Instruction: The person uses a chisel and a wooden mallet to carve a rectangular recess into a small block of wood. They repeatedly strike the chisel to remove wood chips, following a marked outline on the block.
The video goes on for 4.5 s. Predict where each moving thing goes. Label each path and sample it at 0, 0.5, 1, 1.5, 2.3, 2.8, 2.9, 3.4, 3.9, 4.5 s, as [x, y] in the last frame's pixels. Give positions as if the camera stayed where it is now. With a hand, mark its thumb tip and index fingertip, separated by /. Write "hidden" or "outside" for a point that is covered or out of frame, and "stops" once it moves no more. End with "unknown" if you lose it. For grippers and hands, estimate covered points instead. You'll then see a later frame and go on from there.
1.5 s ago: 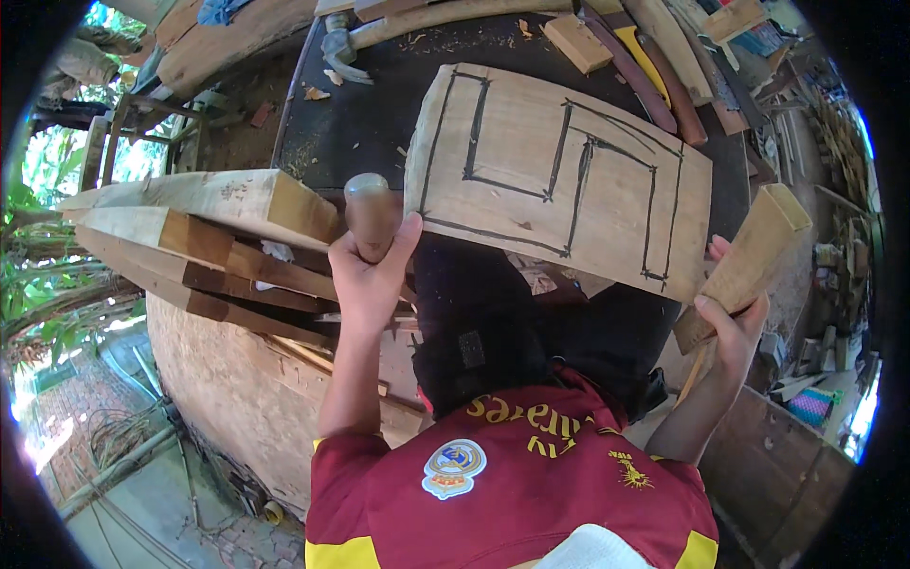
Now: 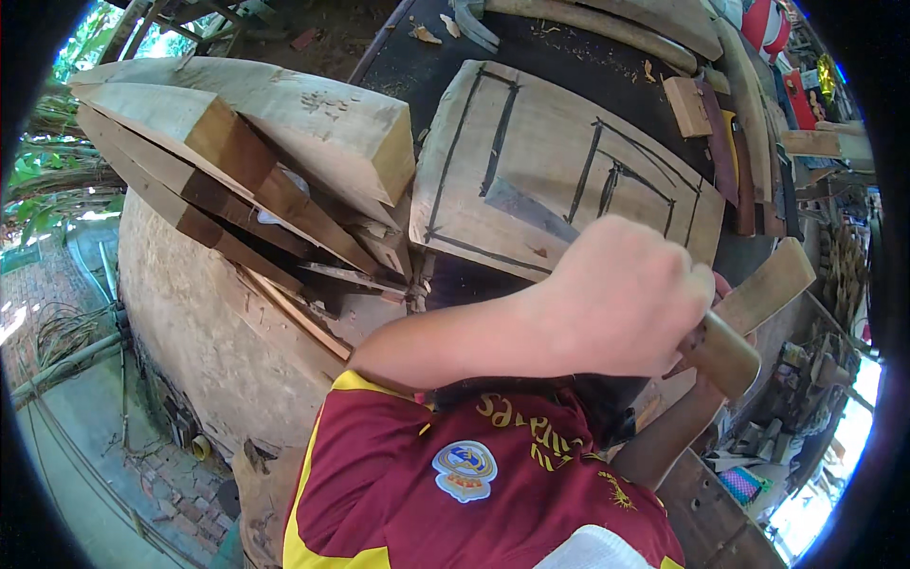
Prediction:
chisel with wooden handle: [619, 273] [629, 237] [635, 226] [636, 208] [631, 201] [637, 203] [636, 199] [638, 191] [654, 204] [650, 196]
wooden mallet bar: [754, 299] [743, 311] [794, 345] [772, 340] [806, 340] [794, 346] [794, 348] [803, 354] stops
left hand: [662, 329]/[670, 301] [678, 282]/[681, 248] [688, 249]/[679, 229] [692, 241]/[683, 219] [684, 225]/[674, 209] [690, 233]/[683, 215] [688, 229]/[681, 211] [694, 228]/[688, 203] [722, 258]/[713, 221] [721, 253]/[712, 212]
right hand: [724, 316]/[715, 277] [712, 323]/[729, 289] [787, 345]/[794, 314] [772, 377]/[782, 286] [811, 321]/[844, 330] [785, 330]/[843, 346] [786, 333]/[842, 344] [793, 335]/[838, 339] [792, 343]/[835, 349] [789, 345]/[836, 350]

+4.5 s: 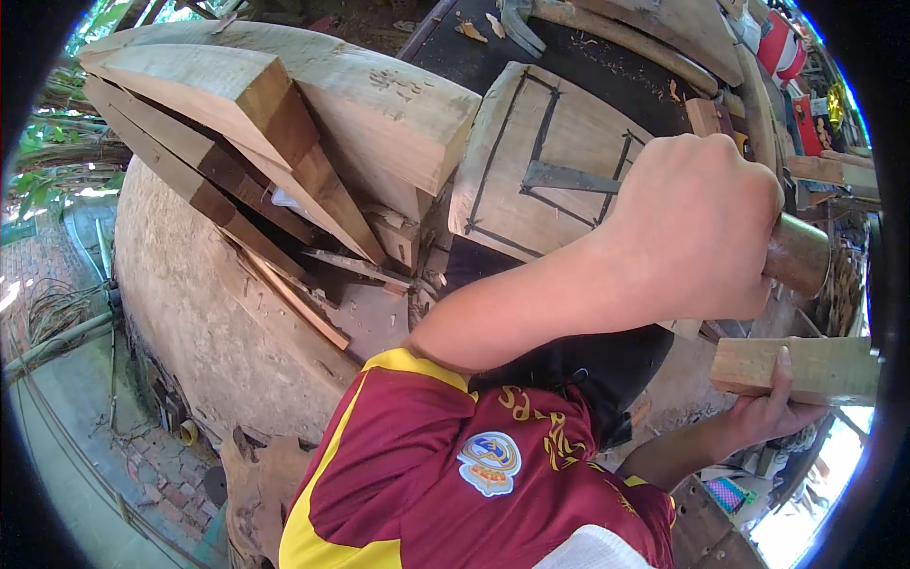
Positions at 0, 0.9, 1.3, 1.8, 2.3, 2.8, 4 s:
wooden mallet bar: [796, 370] [816, 365] [820, 367] [831, 286] [802, 338] [804, 284] [802, 321]
left hand: [735, 265]/[729, 228] [735, 260]/[726, 222] [735, 260]/[728, 223] [736, 256]/[731, 224] [728, 265]/[726, 235] [717, 261]/[716, 241] [730, 243]/[722, 219]
right hand: [785, 355]/[827, 362] [821, 346]/[848, 360] [826, 349]/[856, 360] [804, 308]/[854, 328] [792, 310]/[842, 334] [747, 303]/[816, 320] [806, 303]/[839, 330]

